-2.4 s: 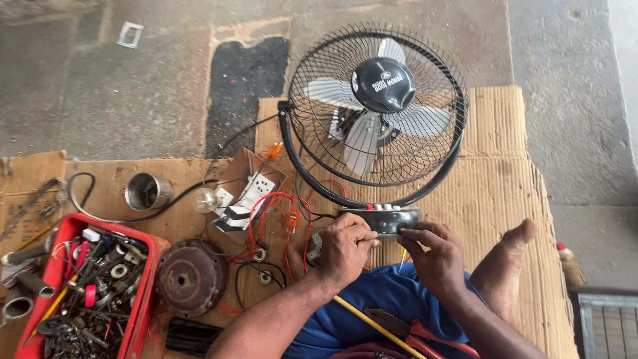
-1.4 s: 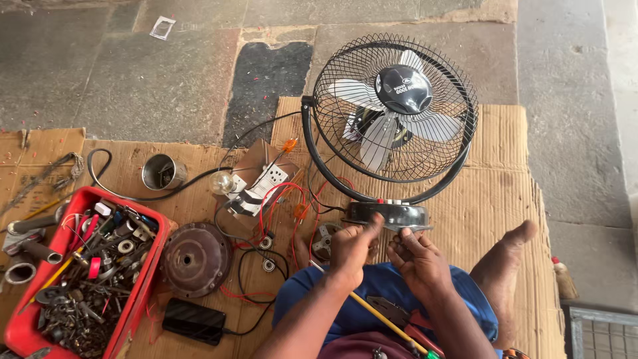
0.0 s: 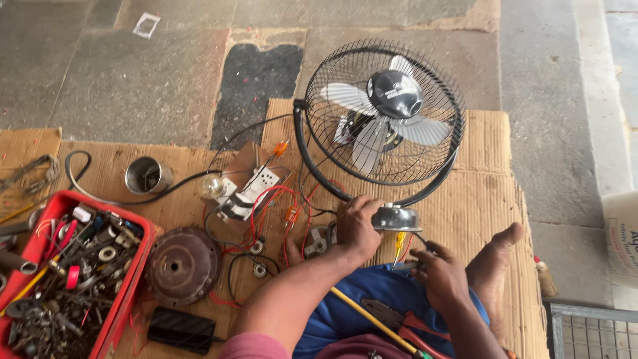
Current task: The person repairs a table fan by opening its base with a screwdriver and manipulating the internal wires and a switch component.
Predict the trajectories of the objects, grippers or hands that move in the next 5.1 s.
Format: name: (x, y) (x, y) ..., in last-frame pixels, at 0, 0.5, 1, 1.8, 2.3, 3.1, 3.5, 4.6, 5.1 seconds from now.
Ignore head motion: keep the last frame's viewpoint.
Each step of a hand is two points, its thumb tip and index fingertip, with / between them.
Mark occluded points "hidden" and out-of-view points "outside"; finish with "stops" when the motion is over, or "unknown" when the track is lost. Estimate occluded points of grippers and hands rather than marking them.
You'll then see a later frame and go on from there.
black table fan: (381, 138) (381, 115) (422, 130) (410, 122) (421, 126) (441, 185) (434, 187) stops
black rubber ring: (419, 242) (471, 252) outside (561, 198) stops
small yellow screwdriver: (399, 244) (399, 244) (399, 244) (399, 244) (422, 233) (632, 315) (591, 294) (582, 286) (573, 284)
round black base cover plate: (396, 229) (410, 178) (460, 217) (459, 209) (468, 195) (499, 250) (488, 252) stops
left hand: (381, 231)/(382, 202) (385, 154)/(381, 148) (448, 216)/(420, 166) (448, 225)/(443, 188) (460, 194)/(446, 166) (484, 256)/(470, 226) (464, 285)/(451, 219) (457, 287)/(451, 217) (456, 289)/(451, 220)
right hand: (419, 252)/(424, 242) (519, 277)/(510, 245) outside (408, 279)/(406, 265) (400, 258)/(402, 241) (608, 350)/(611, 351) (573, 316)/(573, 300) (556, 298)/(555, 287) (555, 298)/(551, 288)

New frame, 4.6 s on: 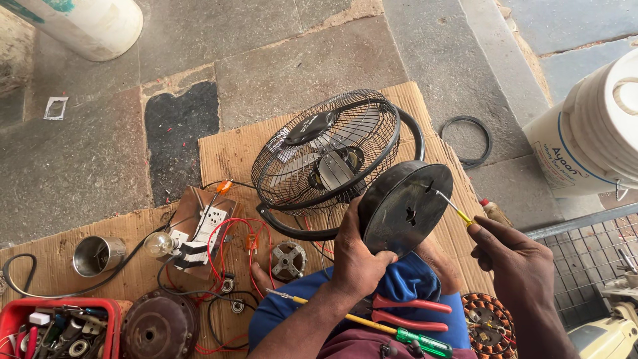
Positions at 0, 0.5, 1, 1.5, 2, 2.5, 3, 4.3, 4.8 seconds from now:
left hand: (397, 254)/(369, 195) (398, 256)/(370, 197) (398, 256)/(372, 202) (397, 254)/(372, 204) stops
right hand: (476, 230)/(476, 221) (476, 230)/(474, 223) (480, 226)/(481, 219) (472, 235)/(473, 225) (480, 224)/(481, 215) (472, 219)/(477, 223) (466, 212)/(467, 238) (473, 213)/(462, 230) (479, 215)/(489, 207)

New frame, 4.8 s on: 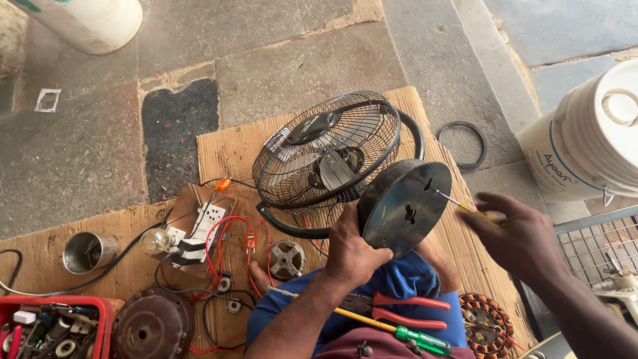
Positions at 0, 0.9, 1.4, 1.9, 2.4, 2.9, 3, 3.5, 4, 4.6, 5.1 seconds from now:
small yellow screwdriver: (467, 210) (489, 228) (466, 213) (464, 210) (470, 213) (462, 246) (477, 243) (426, 233) (479, 261) hidden hidden
round black base cover plate: (409, 211) (411, 208) (411, 205) (409, 206) (411, 208) (409, 211) (408, 211) (411, 208) (482, 235) (536, 265) (540, 266)
left hand: (391, 250)/(372, 203) (391, 245)/(370, 199) (390, 244)/(367, 199) (390, 245)/(367, 198) (391, 245)/(367, 200) (390, 250)/(366, 199) (388, 249)/(365, 199) (394, 250)/(370, 202) (396, 272)/(375, 200) (382, 246)/(374, 205) (371, 231)/(366, 198)
right hand: (477, 212)/(485, 206) (467, 222)/(472, 220) (446, 188)/(445, 193) (440, 198)/(440, 198) (458, 193)/(451, 195) (450, 245)/(451, 246) (462, 231)/(462, 232) (407, 240)/(411, 215) (466, 254)/(464, 241) (536, 253)/(524, 242) (542, 252)/(527, 235)

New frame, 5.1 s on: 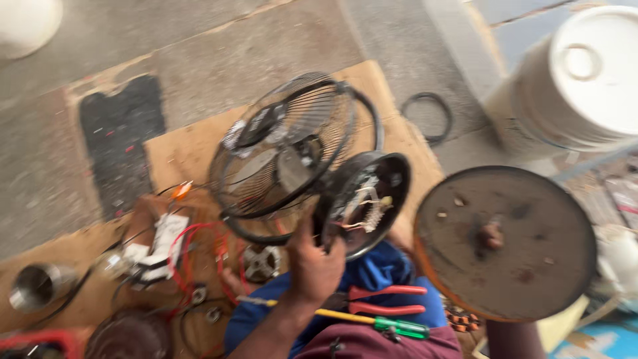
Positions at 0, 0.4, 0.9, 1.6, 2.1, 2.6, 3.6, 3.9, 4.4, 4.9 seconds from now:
small yellow screwdriver: hidden hidden hidden (544, 277) (568, 279) (548, 273) (528, 270) (525, 268) (520, 269) (514, 267)
round black base cover plate: (505, 243) (503, 245) (486, 253) (532, 242) (549, 272) (539, 278) (533, 266) (531, 256) (514, 229) (514, 229)
left hand: (335, 234)/(325, 201) (335, 229)/(324, 206) (344, 259)/(312, 212) (280, 323)/(273, 315) (265, 332)/(264, 332) (263, 337)/(260, 335) (265, 342)/(257, 339) (264, 343)/(256, 340) (263, 340)/(256, 338) (344, 282)/(302, 225)
right hand: (506, 229)/(492, 213) (513, 223)/(494, 202) (496, 274)/(477, 254) (532, 251)/(526, 254) (536, 254)/(543, 272) (519, 271)/(541, 294) (507, 274)/(530, 289) (505, 272)/(528, 289) (501, 272)/(519, 286) (496, 251)/(496, 255)

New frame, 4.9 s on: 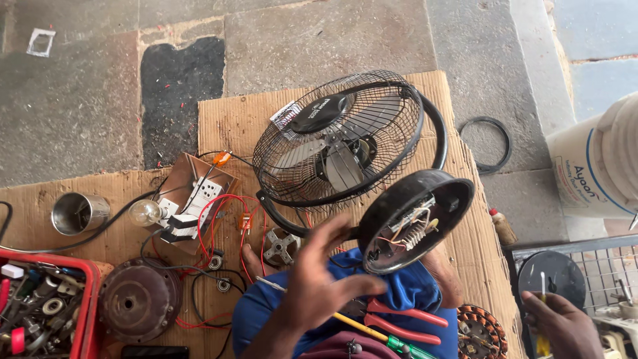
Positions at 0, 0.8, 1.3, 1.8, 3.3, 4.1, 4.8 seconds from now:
small yellow screwdriver: (543, 319) (533, 307) (531, 307) (525, 293) (426, 253) (424, 251) (422, 247)
left hand: (376, 290)/(344, 221) (407, 257)/(391, 180) (414, 263)/(394, 184) (414, 263)/(388, 199) (415, 258)/(403, 204) (416, 262)/(413, 212) (412, 254)/(410, 206)
right hand: (528, 297)/(526, 301) (516, 304)/(518, 307) (516, 305)/(517, 307) (529, 302)/(528, 281) (441, 253)/(429, 265) (434, 249)/(424, 271) (432, 247)/(423, 273)

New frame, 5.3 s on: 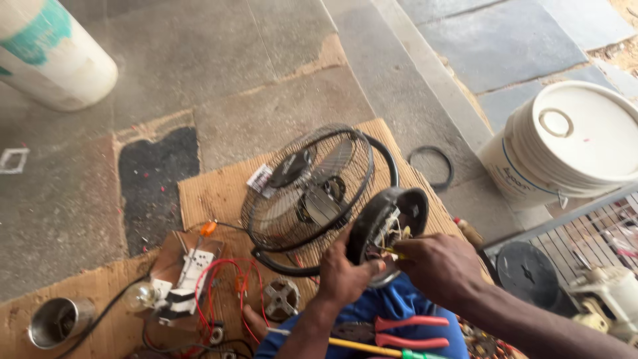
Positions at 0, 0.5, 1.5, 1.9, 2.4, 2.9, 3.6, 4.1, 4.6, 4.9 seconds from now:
small yellow screwdriver: (399, 255) (401, 254) (396, 259) (399, 257) (399, 255) (425, 261) (423, 222) (429, 223) (416, 218) (414, 218)
left hand: (383, 265)/(367, 227) (384, 260)/(374, 225) (385, 259)/(373, 224) (384, 257)/(371, 224) (381, 258)/(370, 225) (381, 260)/(371, 228) (378, 251)/(366, 224) (380, 257)/(366, 224) (382, 265)/(372, 226) (382, 266)/(371, 232)
right hand: (394, 261)/(394, 254) (395, 255)/(400, 252) (395, 264)/(398, 262) (395, 263)/(400, 253) (392, 259)/(392, 248) (437, 271)/(435, 261) (431, 233)/(430, 225) (424, 227)/(423, 216) (417, 222)/(424, 237) (422, 229)/(431, 238)

